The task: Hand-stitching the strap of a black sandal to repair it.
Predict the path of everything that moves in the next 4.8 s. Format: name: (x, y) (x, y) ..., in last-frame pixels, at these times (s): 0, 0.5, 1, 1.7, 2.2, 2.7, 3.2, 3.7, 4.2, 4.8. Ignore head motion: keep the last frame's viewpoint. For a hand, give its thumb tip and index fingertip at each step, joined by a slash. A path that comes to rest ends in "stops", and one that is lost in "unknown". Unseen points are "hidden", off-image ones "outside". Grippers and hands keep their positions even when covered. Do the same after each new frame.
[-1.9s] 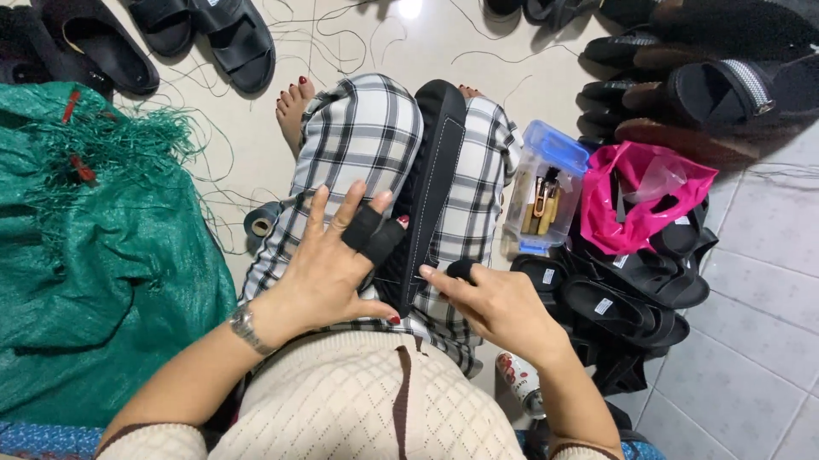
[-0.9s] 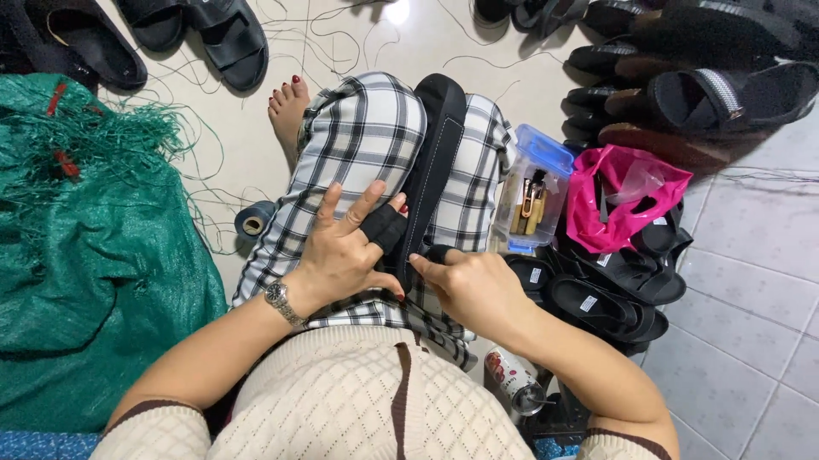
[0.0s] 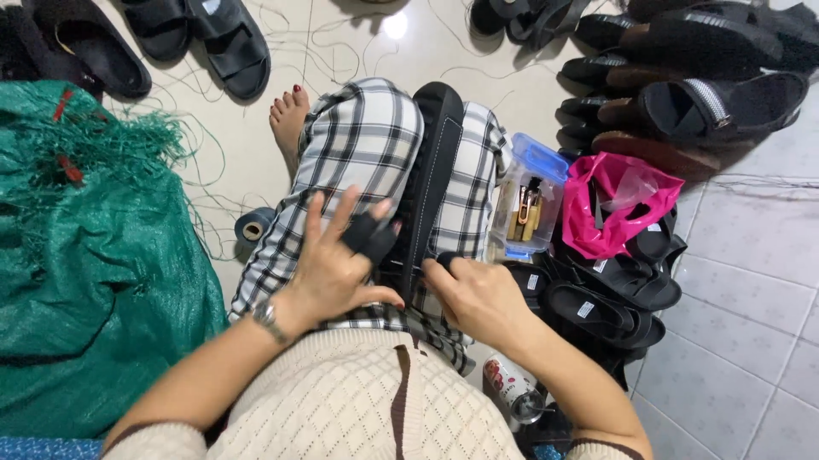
wooden-handled stitching awl: (413, 267) (414, 271) (450, 297) (457, 299) (436, 297) (454, 284) (473, 269) (465, 271) (457, 272) (452, 275)
thin stitching thread: hidden hidden (418, 280) (420, 281) (422, 277) (429, 262) (421, 277) (413, 272) hidden hidden
left hand: (400, 295)/(392, 237) (381, 284)/(384, 275) (400, 306)/(377, 295) (412, 306)/(380, 281) (413, 317)/(389, 266) (320, 243)/(306, 226) (401, 290)/(370, 289) (254, 247)/(242, 272) (385, 309)/(394, 214) (398, 305)/(404, 220)
right hand: (433, 276)/(429, 263) (434, 281)/(432, 270) (496, 344)/(462, 285) (435, 303)/(436, 299) (454, 280)/(444, 278) (494, 268)/(499, 234) (447, 273)/(447, 282) (472, 267)/(468, 235) (451, 286)/(428, 258) (453, 292)/(417, 259)

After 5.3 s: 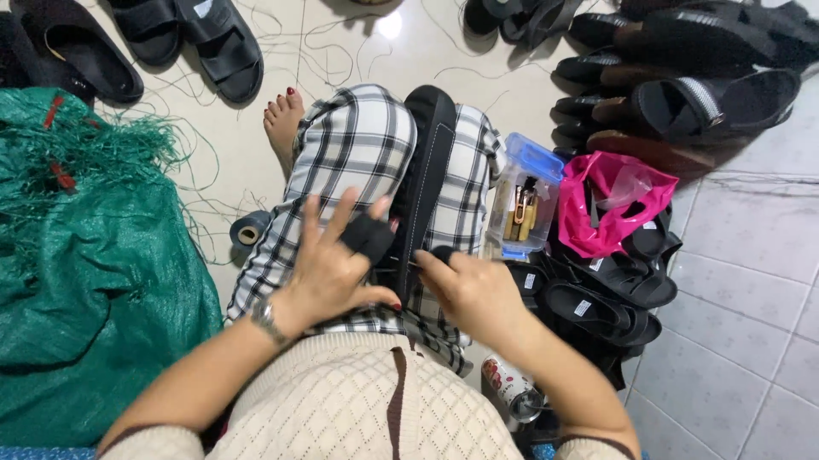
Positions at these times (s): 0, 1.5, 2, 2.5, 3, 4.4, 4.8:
wooden-handled stitching awl: (415, 263) (477, 280) (420, 289) (474, 285) (463, 274) hidden hidden
thin stitching thread: hidden (422, 276) (396, 265) (412, 267) hidden (413, 264) (416, 265)
left hand: (396, 296)/(390, 231) (411, 311)/(398, 238) (373, 280)/(371, 273) (260, 238)/(223, 259) (420, 298)/(414, 237) (349, 264)/(357, 247) (311, 255)/(310, 234)
right hand: (428, 272)/(420, 257) (449, 297)/(448, 299) (430, 278)/(431, 277) (453, 275)/(448, 267) (460, 264)/(464, 255) (487, 267)/(476, 260) (520, 279)/(526, 248)

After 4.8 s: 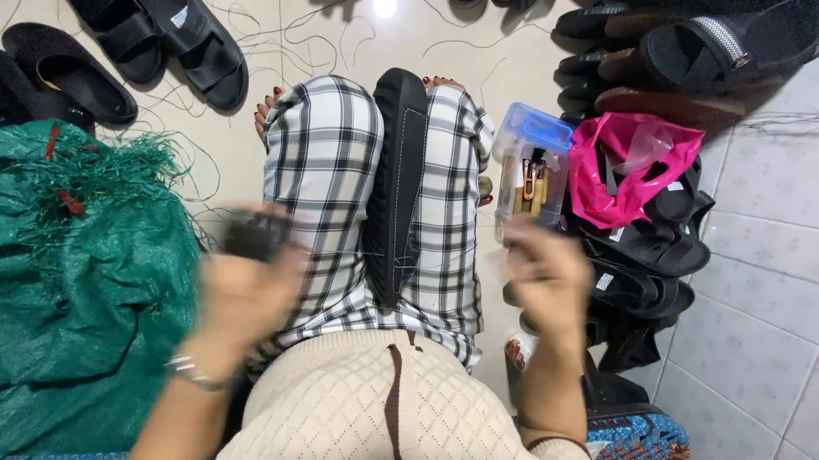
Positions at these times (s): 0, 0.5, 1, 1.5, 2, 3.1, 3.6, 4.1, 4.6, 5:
black sandal with white stitching: (394, 188) (394, 188) (394, 188) (389, 207) (390, 220) (392, 228) (394, 227) (391, 224) (389, 221) (394, 233)
wooden-handled stitching awl: hidden (475, 257) (446, 227) (396, 253) (397, 263) (430, 291) (431, 289) (417, 291) (404, 292) (393, 294)
left hand: (293, 261)/(290, 241) (374, 290)/(347, 280) (252, 328)/(243, 345) (395, 316)/(363, 297) (392, 321)/(363, 310) (369, 330)/(370, 230) (371, 331)/(372, 230) (377, 326)/(376, 231) (380, 323)/(376, 229) (355, 330)/(344, 321)
right hand: (510, 263)/(511, 230) (447, 255)/(448, 265) (422, 228)/(427, 212) (375, 251)/(409, 176) (373, 262)/(408, 190) (430, 307)/(396, 289) (432, 307)/(397, 288) (423, 309)/(394, 288) (416, 301)/(392, 288) (416, 306)/(408, 294)

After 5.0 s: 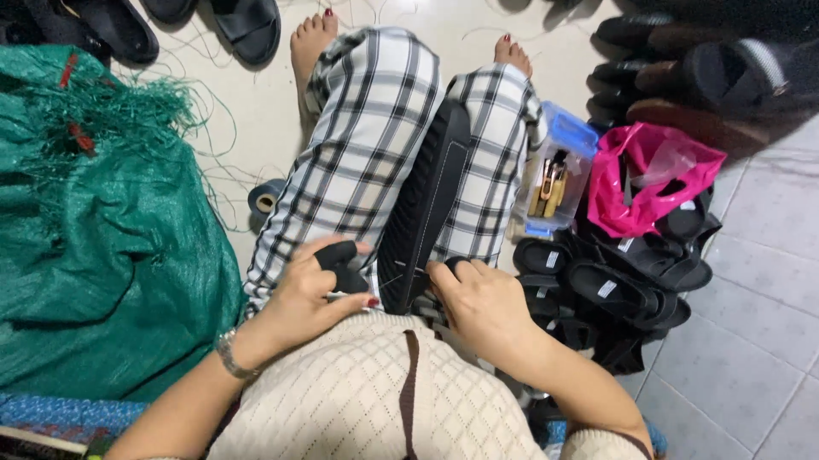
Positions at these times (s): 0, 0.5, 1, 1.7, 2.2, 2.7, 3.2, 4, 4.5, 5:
wooden-handled stitching awl: (417, 270) (410, 266) (431, 279) (459, 298) (432, 297) (462, 292) (501, 284) (459, 278) (461, 271) (438, 270)
thin stitching thread: hidden hidden hidden (421, 282) (414, 277) (424, 267) (440, 277) hidden hidden hidden
left hand: (375, 301)/(364, 291) (388, 296)/(390, 278) (385, 287)/(382, 272) (416, 315)/(381, 255) (404, 296)/(395, 260) (266, 230)/(253, 212) (393, 301)/(385, 304) (313, 238)/(297, 163) (389, 304)/(407, 206) (398, 304)/(415, 209)
right hand: (440, 285)/(432, 272) (429, 282)/(423, 269) (427, 284)/(414, 266) (441, 298)/(438, 289) (455, 291)/(452, 289) (560, 270)/(566, 246) (471, 296)/(469, 302) (452, 293)/(431, 262) (460, 288)/(429, 261) (444, 286)/(420, 264)

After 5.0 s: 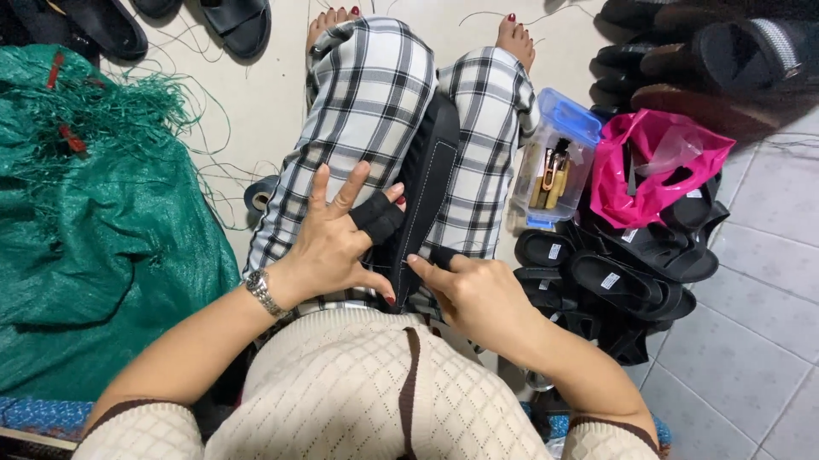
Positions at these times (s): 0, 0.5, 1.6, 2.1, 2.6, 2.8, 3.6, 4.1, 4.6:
black sandal with white stitching: (421, 201) (413, 208) (413, 208) (413, 208) (413, 208) (413, 208) (413, 208) (385, 214) (408, 205)
wooden-handled stitching awl: (432, 265) (408, 266) hidden (447, 297) (453, 292) (456, 289) (460, 218) (404, 215) (424, 236)
thin stitching thread: hidden hidden (410, 277) (413, 270) (416, 261) (418, 271) (394, 264) hidden hidden
left hand: (394, 300)/(407, 204) (396, 305)/(397, 211) (381, 297)/(359, 232) (400, 290)/(378, 270) (287, 220)/(257, 243) (371, 304)/(337, 302) (301, 310)/(263, 321) unknown
right hand: (439, 282)/(414, 260) (428, 280)/(414, 266) (448, 307)/(447, 271) (459, 294)/(447, 286) (563, 256)/(564, 215) (441, 287)/(439, 274) (434, 220)/(444, 205) (373, 211)/(424, 133) (518, 235)/(537, 207)

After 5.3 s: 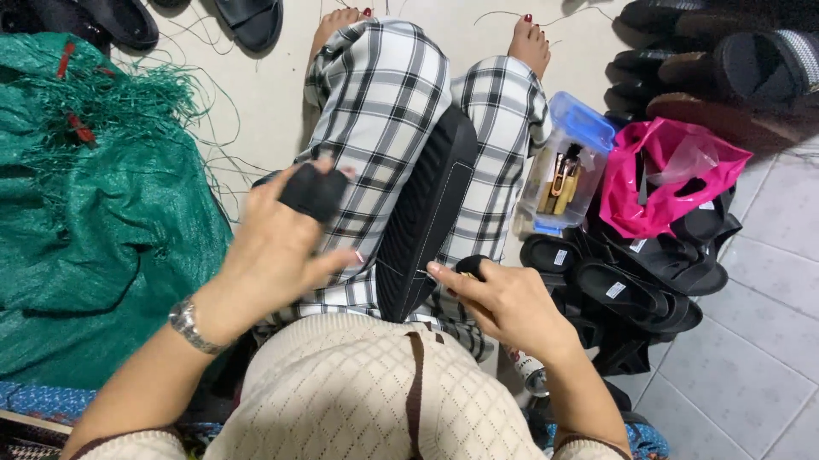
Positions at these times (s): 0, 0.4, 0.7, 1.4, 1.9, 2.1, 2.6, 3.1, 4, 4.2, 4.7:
wooden-handled stitching awl: (461, 277) (449, 275) (439, 274) (418, 270) (434, 287) (441, 294) (457, 311) (654, 283) (487, 266) (465, 256) (466, 276)
thin stitching thread: hidden hidden hidden hidden hidden (425, 282) (429, 282) (427, 272) (437, 280) (410, 271) hidden
left hand: (358, 259)/(347, 181) (390, 296)/(414, 204) (393, 296)/(415, 206) (372, 294)/(386, 277) (414, 306)/(389, 291) (398, 305)/(393, 249) (409, 307)/(398, 239) (267, 217)/(234, 231) (400, 290)/(357, 300) (376, 309)/(336, 327) (322, 234)/(304, 152)
right hand: (461, 293)/(433, 264) (467, 288)/(431, 253) (457, 296)/(426, 257) (439, 285)/(437, 278) (456, 306)/(428, 277) (485, 329)/(469, 282) (472, 318)/(459, 306) (633, 251)/(642, 234) (463, 260)/(457, 272) (436, 246)/(436, 257) (459, 291)/(436, 261)

